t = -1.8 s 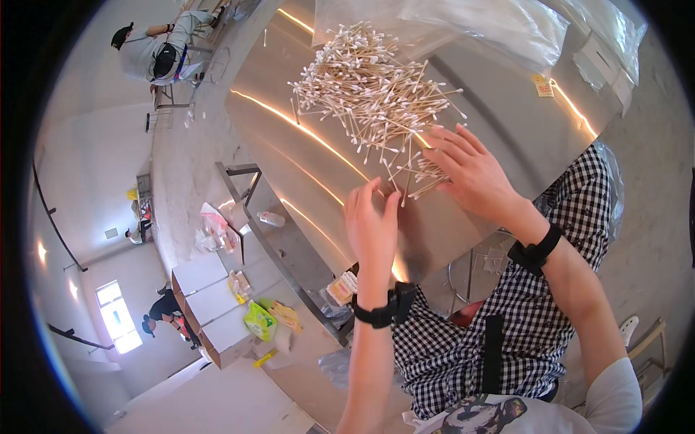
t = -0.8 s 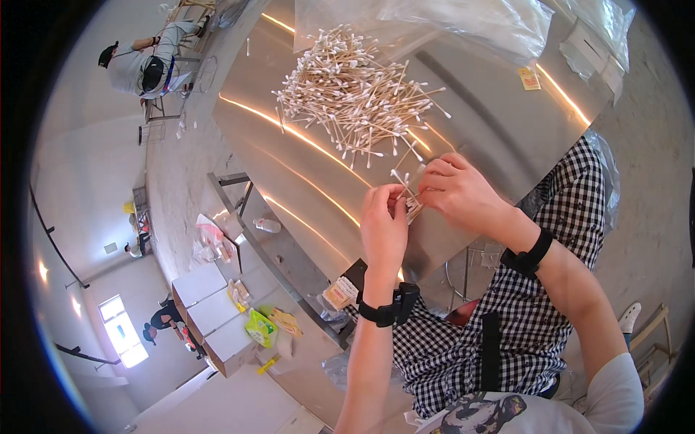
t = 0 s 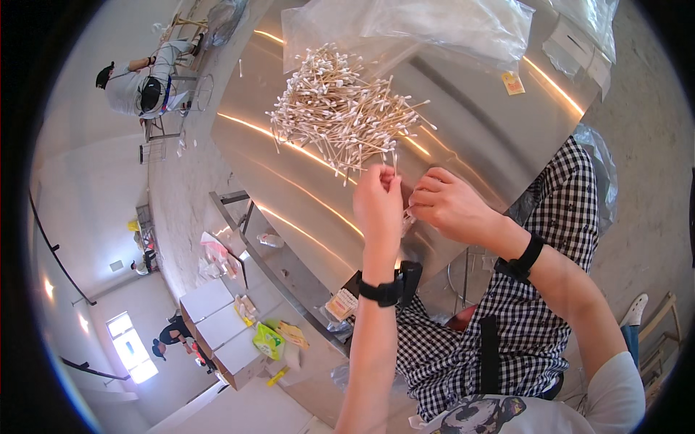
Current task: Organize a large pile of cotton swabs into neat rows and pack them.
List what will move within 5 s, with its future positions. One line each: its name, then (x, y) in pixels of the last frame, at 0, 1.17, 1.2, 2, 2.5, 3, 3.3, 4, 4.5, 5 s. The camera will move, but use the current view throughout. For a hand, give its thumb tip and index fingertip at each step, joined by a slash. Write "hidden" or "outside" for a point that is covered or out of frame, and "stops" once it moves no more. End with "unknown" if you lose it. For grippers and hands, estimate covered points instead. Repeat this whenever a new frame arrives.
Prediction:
bunch of cotton swabs: (408, 217) (429, 213) (430, 214) (412, 204) (409, 190) (408, 190) (409, 192) (407, 187) (414, 193) (421, 198)
left hand: (400, 179)/(393, 176) (468, 225)/(413, 202) (468, 226)/(414, 203) (447, 225)/(394, 195) (454, 204)/(398, 182) (442, 202)/(388, 177) (442, 209)/(392, 179) (444, 201)/(389, 170) unknown
right hand: (429, 217)/(426, 214) (448, 163)/(440, 151) (446, 164)/(439, 152) (444, 160)/(438, 152) (446, 169)/(438, 155) (452, 161)/(446, 152) (448, 155)/(440, 149) (450, 156)/(440, 149) (441, 181)/(428, 177) (632, 149)/(639, 154)

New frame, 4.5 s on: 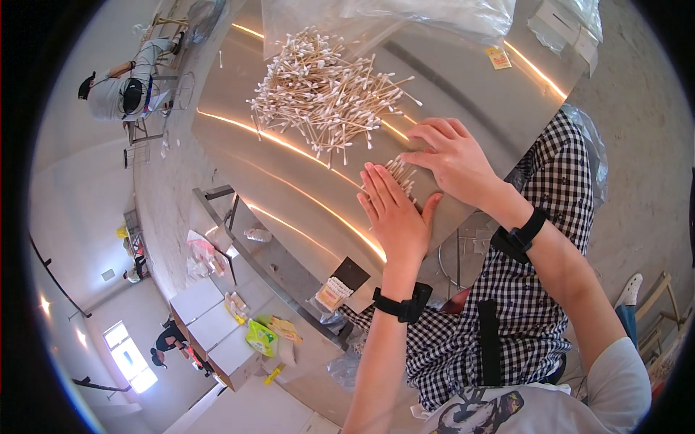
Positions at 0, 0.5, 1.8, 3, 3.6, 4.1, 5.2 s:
bunch of cotton swabs: (397, 175) (405, 180) (392, 200) (399, 199) (399, 199) (398, 185) (398, 194)
right hand: (425, 161)/(411, 157) (621, 123)/(628, 128) (412, 147)/(390, 132) (409, 164)/(401, 157) (622, 179)/(625, 161) (395, 167)/(384, 136) (413, 142)/(391, 132)

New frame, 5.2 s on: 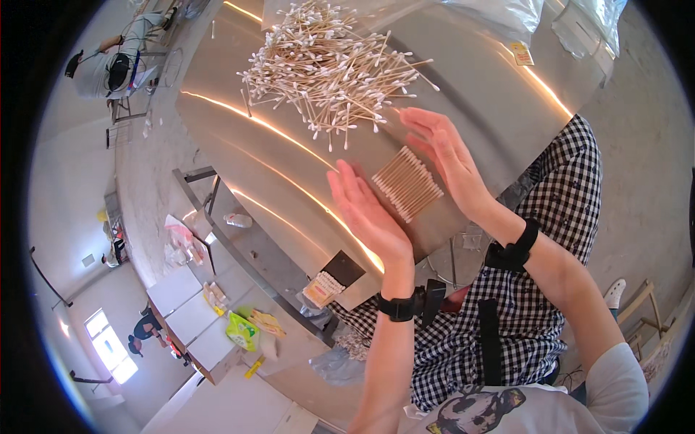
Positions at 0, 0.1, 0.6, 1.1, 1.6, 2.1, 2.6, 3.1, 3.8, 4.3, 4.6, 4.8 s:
left hand: (338, 201)/(331, 167) (340, 208)/(331, 175) (386, 202)/(341, 177) unknown
right hand: (432, 128)/(403, 115) (438, 138)/(408, 117) (451, 121)/(418, 104) (465, 101)/(427, 88) (448, 113)/(412, 104) (436, 123)/(402, 107) (487, 94)/(442, 79) (446, 169)/(439, 175) (468, 119)/(451, 118) (445, 150)/(435, 156) stops

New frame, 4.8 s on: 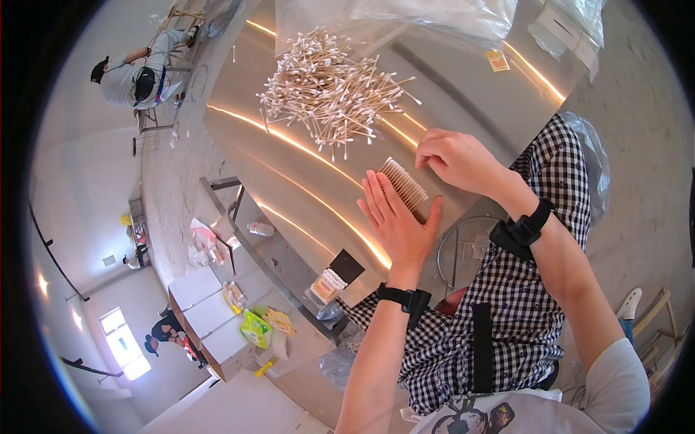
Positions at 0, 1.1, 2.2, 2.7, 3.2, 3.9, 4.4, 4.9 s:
bunch of cotton swabs: (399, 188) (401, 188) (407, 182) (412, 181) (406, 180) (399, 180) (409, 175) (411, 180)
left hand: (438, 199)/(377, 173) (440, 196)/(380, 169) (443, 189)/(384, 164) (448, 185)/(388, 161) (441, 190)/(383, 167) (432, 188)/(377, 165) (439, 188)/(385, 164) (448, 195)/(394, 168)
right hand: (431, 160)/(428, 165) (435, 182)/(434, 193) (486, 192)/(484, 187) (569, 202)/(573, 209) (530, 208)/(540, 176) (515, 330)/(528, 327) (437, 280)/(433, 266) (415, 183)/(412, 177)

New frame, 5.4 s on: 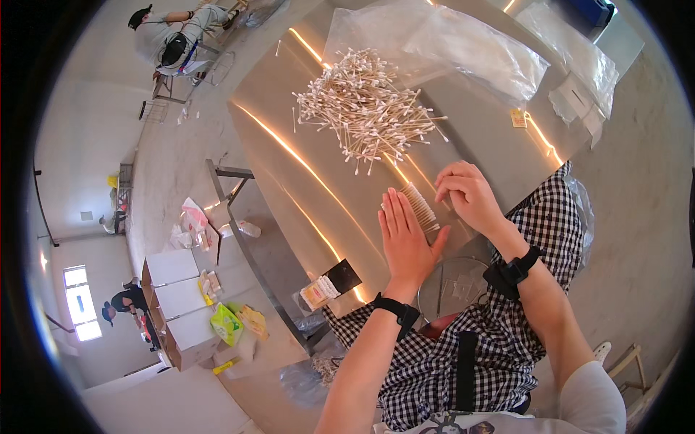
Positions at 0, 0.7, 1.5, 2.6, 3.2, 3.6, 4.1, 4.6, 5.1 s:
right hand: (452, 188)/(444, 197) (445, 204)/(439, 213) (444, 207)/(440, 216) (446, 215)/(447, 223) (445, 215)/(444, 223) (449, 213)/(445, 222) (446, 207)/(443, 215) (445, 210)/(443, 218) (448, 197)/(443, 205)

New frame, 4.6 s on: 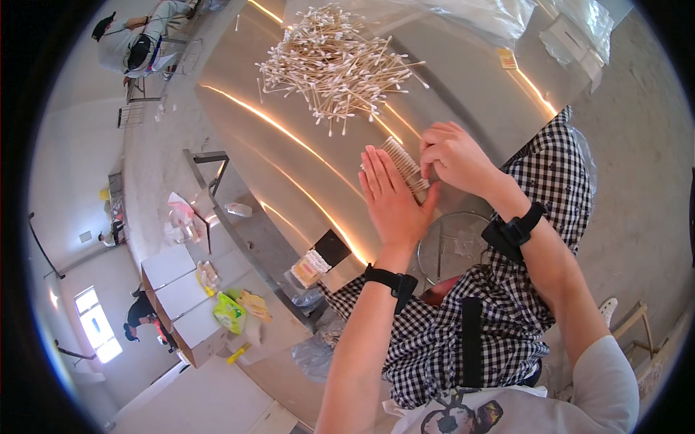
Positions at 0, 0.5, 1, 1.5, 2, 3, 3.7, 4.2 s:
bunch of cotton swabs: (401, 170) (398, 171) hidden hidden hidden hidden (401, 171) (408, 184)
right hand: (432, 165)/(432, 175) (435, 151)/(429, 161) (432, 152)/(423, 163) (431, 151)/(424, 162) (430, 156)/(425, 167) (427, 147)/(418, 157) (425, 148)/(414, 156) (423, 150)/(412, 156)

